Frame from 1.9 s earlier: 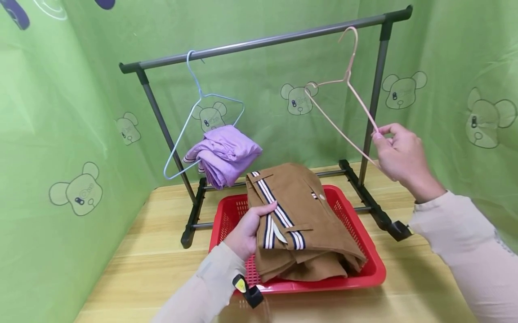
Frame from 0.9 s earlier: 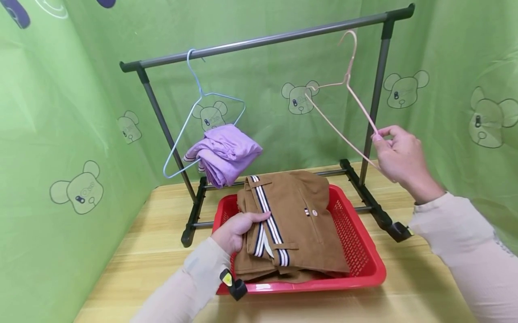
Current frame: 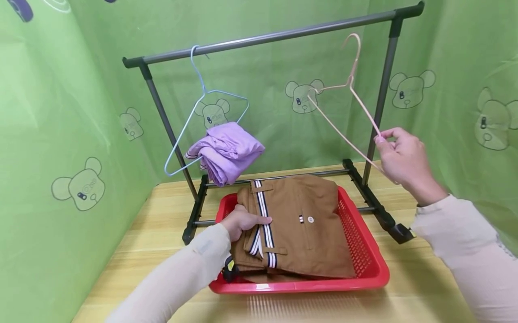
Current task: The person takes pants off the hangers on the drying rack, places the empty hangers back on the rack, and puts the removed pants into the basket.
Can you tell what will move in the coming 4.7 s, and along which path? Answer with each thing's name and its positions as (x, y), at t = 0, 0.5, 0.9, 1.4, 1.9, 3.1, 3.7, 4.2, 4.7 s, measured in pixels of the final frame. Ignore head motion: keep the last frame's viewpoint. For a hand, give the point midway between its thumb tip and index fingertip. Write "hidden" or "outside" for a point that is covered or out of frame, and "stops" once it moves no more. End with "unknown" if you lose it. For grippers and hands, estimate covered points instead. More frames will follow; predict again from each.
pink hanger: (350, 88) (349, 87) (349, 87) (349, 84) (349, 85) (345, 86) (347, 86) (350, 74) (349, 63)
left hand: (270, 215) (269, 218) (267, 220) (268, 225) (269, 229) (269, 224) (264, 209) (250, 197) (242, 207)
right hand: (387, 137) (385, 137) (386, 137) (386, 136) (387, 137) (383, 137) (387, 137) (390, 127) (391, 117)

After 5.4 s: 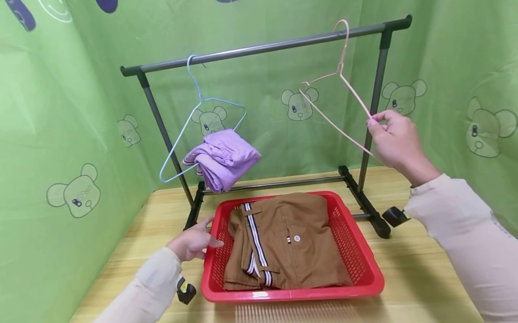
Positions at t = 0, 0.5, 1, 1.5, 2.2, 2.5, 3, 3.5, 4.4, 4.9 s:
left hand: (233, 230) (231, 232) (232, 232) (231, 232) (228, 222) (220, 217) (198, 193) (174, 160) (194, 156) (185, 153)
right hand: (379, 122) (375, 127) (372, 130) (374, 136) (389, 148) (387, 160) (380, 182) (364, 202) (355, 213) (355, 213)

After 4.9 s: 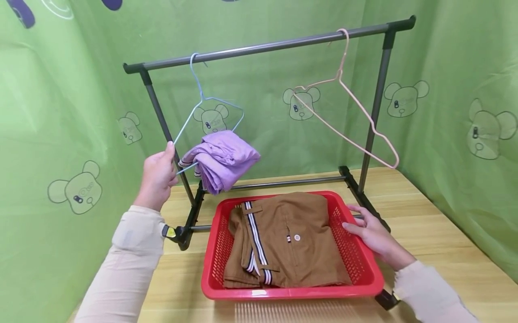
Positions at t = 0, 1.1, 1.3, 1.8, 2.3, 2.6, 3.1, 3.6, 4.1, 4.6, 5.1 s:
light blue hanger: (202, 100) (200, 100) (200, 100) (200, 100) (198, 96) (198, 94) (197, 91) (196, 88) (194, 88) (196, 91) (201, 96)
left hand: (186, 151) (181, 150) (180, 150) (180, 149) (178, 146) (177, 145) (175, 143) (173, 143) (168, 146) (168, 149) (172, 154)
right hand: (355, 213) (355, 212) (355, 213) (355, 212) (356, 213) (356, 213) (356, 213) (356, 213) (356, 213) (356, 213) (366, 207)

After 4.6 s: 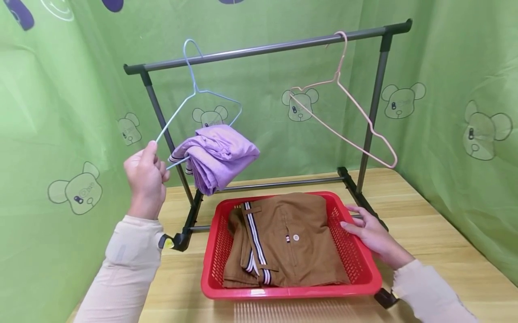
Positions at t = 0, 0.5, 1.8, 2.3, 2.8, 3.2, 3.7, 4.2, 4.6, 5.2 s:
light blue hanger: (196, 92) (201, 97) (207, 104) (212, 106) (215, 106) (215, 106) (217, 106) stops
purple pants: (218, 158) (220, 162) (224, 168) (227, 168) (230, 169) (231, 169) (231, 169) (233, 170) stops
left hand: (169, 150) (172, 154) (178, 160) (184, 160) (188, 160) (189, 160) (190, 161) stops
right hand: (354, 213) (363, 207) (359, 184) (335, 177) (312, 174) (294, 176) (282, 174) (268, 168) (265, 161) (261, 163)

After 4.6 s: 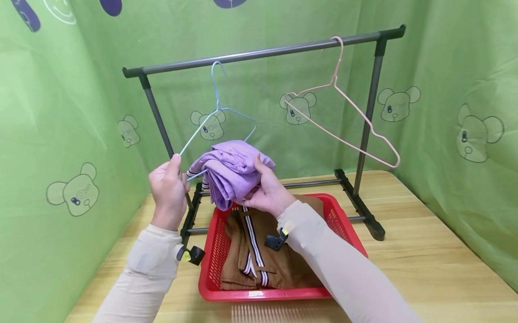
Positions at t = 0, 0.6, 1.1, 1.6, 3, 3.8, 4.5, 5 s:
purple pants: (232, 172) (234, 170) (235, 170) (235, 172) (236, 169) (236, 160) (234, 152) (236, 148)
left hand: (191, 165) (191, 164) (193, 167) (195, 170) (200, 172) (199, 174) (196, 173) (193, 173)
right hand: (263, 163) (259, 165) (260, 163) (259, 163) (261, 158) (261, 153) (263, 146) (266, 143)

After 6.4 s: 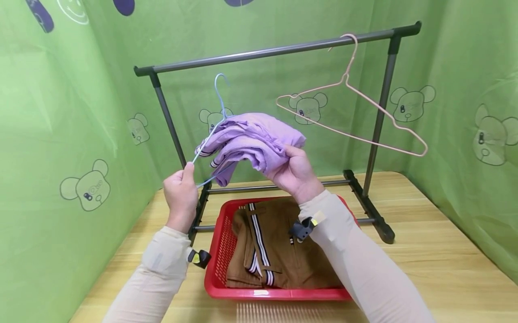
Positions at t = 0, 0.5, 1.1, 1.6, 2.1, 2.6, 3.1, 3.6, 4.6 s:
light blue hanger: (224, 117) (224, 117) (222, 117) (219, 119) (208, 118) (209, 117) (210, 115) (208, 116) (202, 121)
purple pants: (253, 144) (254, 142) (255, 140) (258, 138) (268, 146) (266, 151) (265, 157) (261, 164) (247, 182)
left hand: (204, 174) (205, 174) (204, 173) (204, 174) (198, 174) (198, 173) (198, 173) (197, 173) (190, 174)
right hand: (285, 140) (286, 137) (288, 136) (291, 135) (297, 136) (294, 140) (294, 147) (290, 154) (277, 171)

